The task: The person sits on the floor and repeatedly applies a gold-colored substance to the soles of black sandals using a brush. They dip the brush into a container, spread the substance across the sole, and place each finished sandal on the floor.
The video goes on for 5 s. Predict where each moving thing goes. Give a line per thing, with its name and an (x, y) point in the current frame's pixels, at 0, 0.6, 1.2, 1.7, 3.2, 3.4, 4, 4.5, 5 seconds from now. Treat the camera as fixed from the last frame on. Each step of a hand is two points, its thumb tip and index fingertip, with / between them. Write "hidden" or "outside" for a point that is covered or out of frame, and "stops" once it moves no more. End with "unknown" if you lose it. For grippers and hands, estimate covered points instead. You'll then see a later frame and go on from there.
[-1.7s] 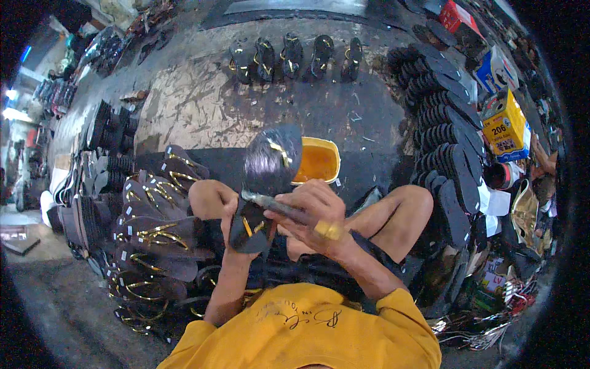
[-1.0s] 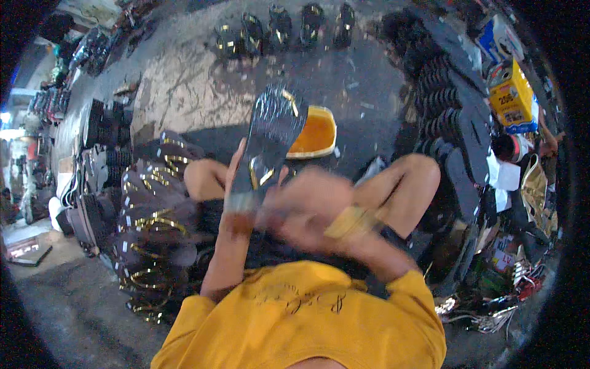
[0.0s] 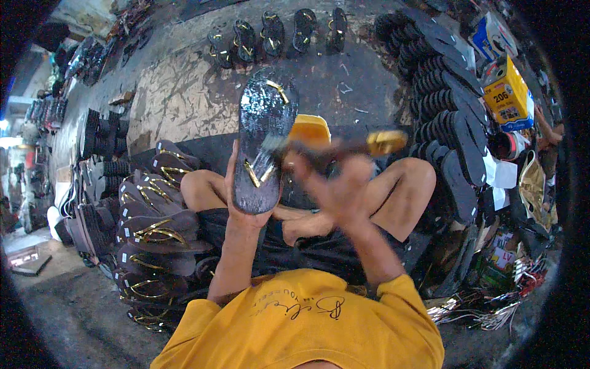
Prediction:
wooden brush with yellow tip: (332, 148) (397, 71) (366, 95) (308, 136) (322, 118) (358, 77) (261, 246) (321, 185) (329, 142)
black sandal with gold straps: (264, 140) (219, 77) (195, 64) stops
black sandal with gold straps: hidden hidden hidden (157, 195) (257, 190) (269, 195) (258, 139) (260, 135) (264, 145)
left hand: (234, 150)/(258, 137) (192, 96)/(206, 91) (195, 81)/(197, 81) (182, 165)/(179, 173) (221, 210)/(257, 195) (222, 205)/(262, 198) (235, 151)/(251, 132) (233, 145)/(254, 133) (235, 145)/(264, 135)
right hand: (288, 169)/(300, 157) (360, 71)/(368, 69) (361, 94)/(368, 99) (308, 140)/(313, 133) (285, 142)/(299, 128) (316, 91)/(329, 84) (261, 195)/(270, 176) (280, 188)/(292, 175) (280, 157)/(294, 143)

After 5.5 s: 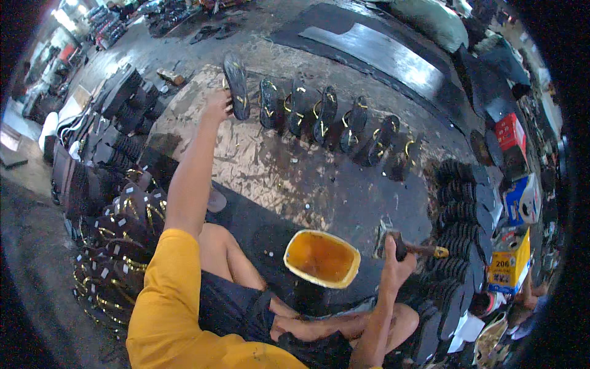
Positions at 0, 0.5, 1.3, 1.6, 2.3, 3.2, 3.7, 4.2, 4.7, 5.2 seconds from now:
wooden brush with yellow tip: (407, 247) (414, 253) (385, 278) (407, 280) (382, 280) (394, 317) (355, 308) (294, 349) (413, 260) (440, 276)
black sandal with gold straps: (236, 86) (250, 100) stops
black sandal with gold straps: (207, 196) (208, 181) (233, 283) (284, 331) (307, 336) (342, 332) (340, 313) (338, 299) (347, 335) (361, 311)
left hand: (233, 93)/(231, 91) (225, 160)/(192, 150) (222, 291)/(227, 272) (242, 284)/(274, 283) (252, 291)/(286, 293) (290, 270)/(314, 269) (274, 259)/(307, 248) (296, 265)/(310, 247) (303, 298)/(329, 275) (299, 282)/(329, 286)
right hand: (390, 240)/(396, 241) (407, 252)/(412, 248) (380, 274)/(385, 276) (394, 280)/(400, 272) (350, 281)/(363, 275) (340, 316)/(352, 306) (314, 313)/(331, 303) (286, 343)/(295, 330) (375, 271)/(390, 263) (424, 274)/(434, 268)

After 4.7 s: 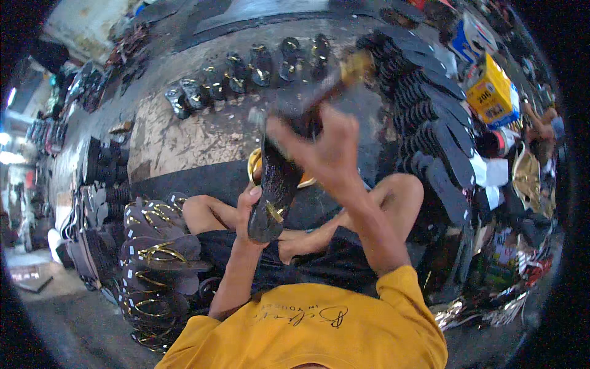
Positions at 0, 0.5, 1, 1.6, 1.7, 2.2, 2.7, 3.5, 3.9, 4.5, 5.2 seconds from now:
wooden brush with yellow tip: (312, 100) (359, 99) (431, 124) (411, 112) (398, 120) (321, 150) (338, 170) (312, 127) (273, 212) (275, 257) (290, 229)
black sandal with gold straps: (277, 180) (293, 171) (342, 52) (342, 58) stops
black sandal with gold straps: hidden hidden hidden hidden hidden (140, 262) (201, 227) (222, 200) (242, 195) (249, 179) (247, 163)
left hand: (255, 189)/(274, 165) (253, 184)/(286, 177) (335, 51)/(337, 52) (192, 207)/(184, 207) (157, 239)/(150, 252) (151, 278)/(147, 268) (211, 252)/(205, 246) (209, 213)/(229, 195) (216, 215)/(241, 203) (227, 178)/(250, 168) (231, 175)/(243, 156)
right hand: (284, 126)/(295, 115) (335, 104)/(346, 97) (412, 114)/(416, 116) (402, 106)/(405, 107) (385, 114)/(387, 113) (317, 147)/(323, 143) (338, 159)/(342, 164) (288, 147)/(296, 138) (265, 212)/(261, 205) (263, 240)/(257, 233) (263, 220)/(271, 209)

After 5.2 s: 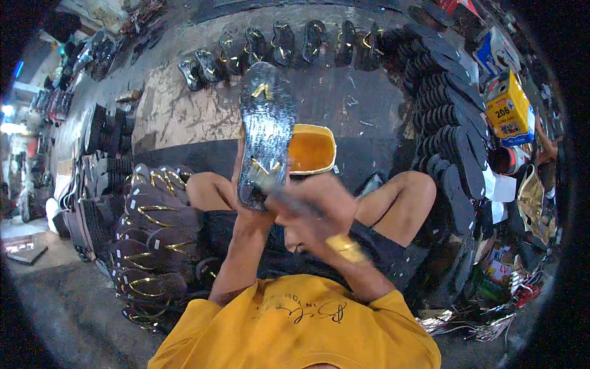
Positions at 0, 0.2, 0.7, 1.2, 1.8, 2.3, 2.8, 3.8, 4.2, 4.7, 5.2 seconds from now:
wooden brush with yellow tip: (304, 212) (374, 113) (288, 234) (296, 214) (376, 99) (384, 89) (315, 142) (269, 151) (341, 106) (263, 246) (300, 190)
black sandal with gold straps: (265, 137) (275, 135) (263, 123) (274, 123) (160, 77) (173, 76) stops
black sandal with gold straps: hidden hidden hidden hidden hidden (160, 185) (165, 199) (256, 166) (262, 178) (258, 150) (263, 134)
left hand: (245, 148)/(259, 130) (243, 147)/(265, 127) (238, 136)/(258, 120) (247, 131)/(265, 115) (155, 80)/(158, 78) (204, 72)/(205, 70) (165, 199)/(164, 206) (228, 183)/(253, 170) (226, 195)/(260, 188) (242, 175)/(261, 164) (242, 141)/(262, 127)
right hand: (276, 201)/(286, 189) (319, 127)/(330, 124) (280, 221)/(284, 206) (280, 229)/(273, 210) (356, 101)/(362, 99) (376, 96)/(388, 93) (313, 146)/(321, 140) (257, 166)/(264, 159) (300, 119)/(312, 108) (267, 230)/(261, 213) (267, 197)/(280, 177)

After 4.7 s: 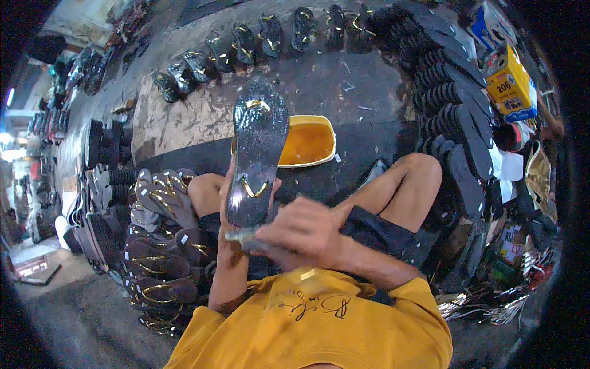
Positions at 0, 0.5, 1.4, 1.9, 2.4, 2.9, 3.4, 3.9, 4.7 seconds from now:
wooden brush with yellow tip: (267, 251) (301, 191) (326, 174) (376, 40) (369, 103) (366, 63) (318, 133) (365, 135) (288, 156)
black sandal with gold straps: (255, 152) (259, 136) (256, 131) (277, 160) (144, 99) stops
black sandal with gold straps: hidden hidden hidden hidden hidden (159, 183) (173, 194) (229, 197) (265, 186)
left hand: (241, 179)/(260, 166) (238, 145)/(258, 128) (238, 155)/(256, 141) (233, 171)/(246, 155) (145, 106)/(145, 107) (162, 99)/(162, 95) (177, 203)/(170, 201) (228, 223)/(221, 206) (232, 200)/(257, 188)
right hand: (270, 235)/(263, 218) (267, 201)/(278, 180) (286, 195)/(295, 182) (327, 62)/(337, 58) (345, 107)/(357, 103) (360, 80)/(368, 61) (317, 136)/(326, 130) (355, 137)/(362, 141) (260, 164)/(259, 151)

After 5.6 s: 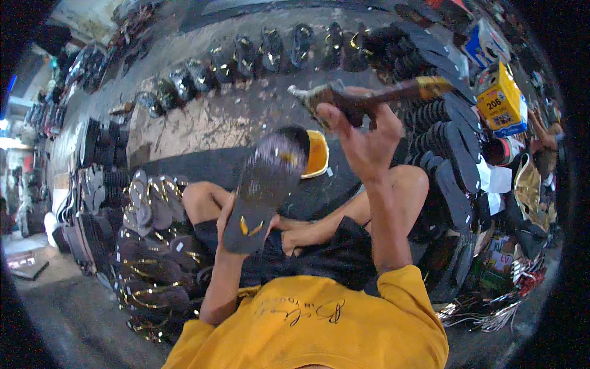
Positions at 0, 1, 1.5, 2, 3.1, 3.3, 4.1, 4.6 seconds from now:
wooden brush with yellow tip: (369, 97) (299, 219) (329, 146) (337, 101) (310, 148) (348, 132) (331, 114) (323, 140)
black sandal with gold straps: (265, 189) (256, 144) (272, 152) (100, 112) (134, 117) stops
black sandal with gold straps: (139, 196) (139, 196) (139, 196) (139, 196) (141, 191) (129, 194) (247, 171) (258, 182)
left hand: (230, 200)/(256, 190) (234, 162)/(255, 147) (241, 166)/(266, 149) (101, 120)/(103, 119) (156, 211)/(138, 192) (144, 208)/(128, 194) (234, 185)/(254, 171) (230, 194)/(262, 187)
right hand: (312, 125)/(323, 113) (281, 191)/(290, 182) (278, 165)/(291, 147) (316, 107)/(326, 101) (308, 152)/(314, 146) (341, 133)/(348, 130) (301, 142)/(311, 125) (286, 159)/(294, 146)

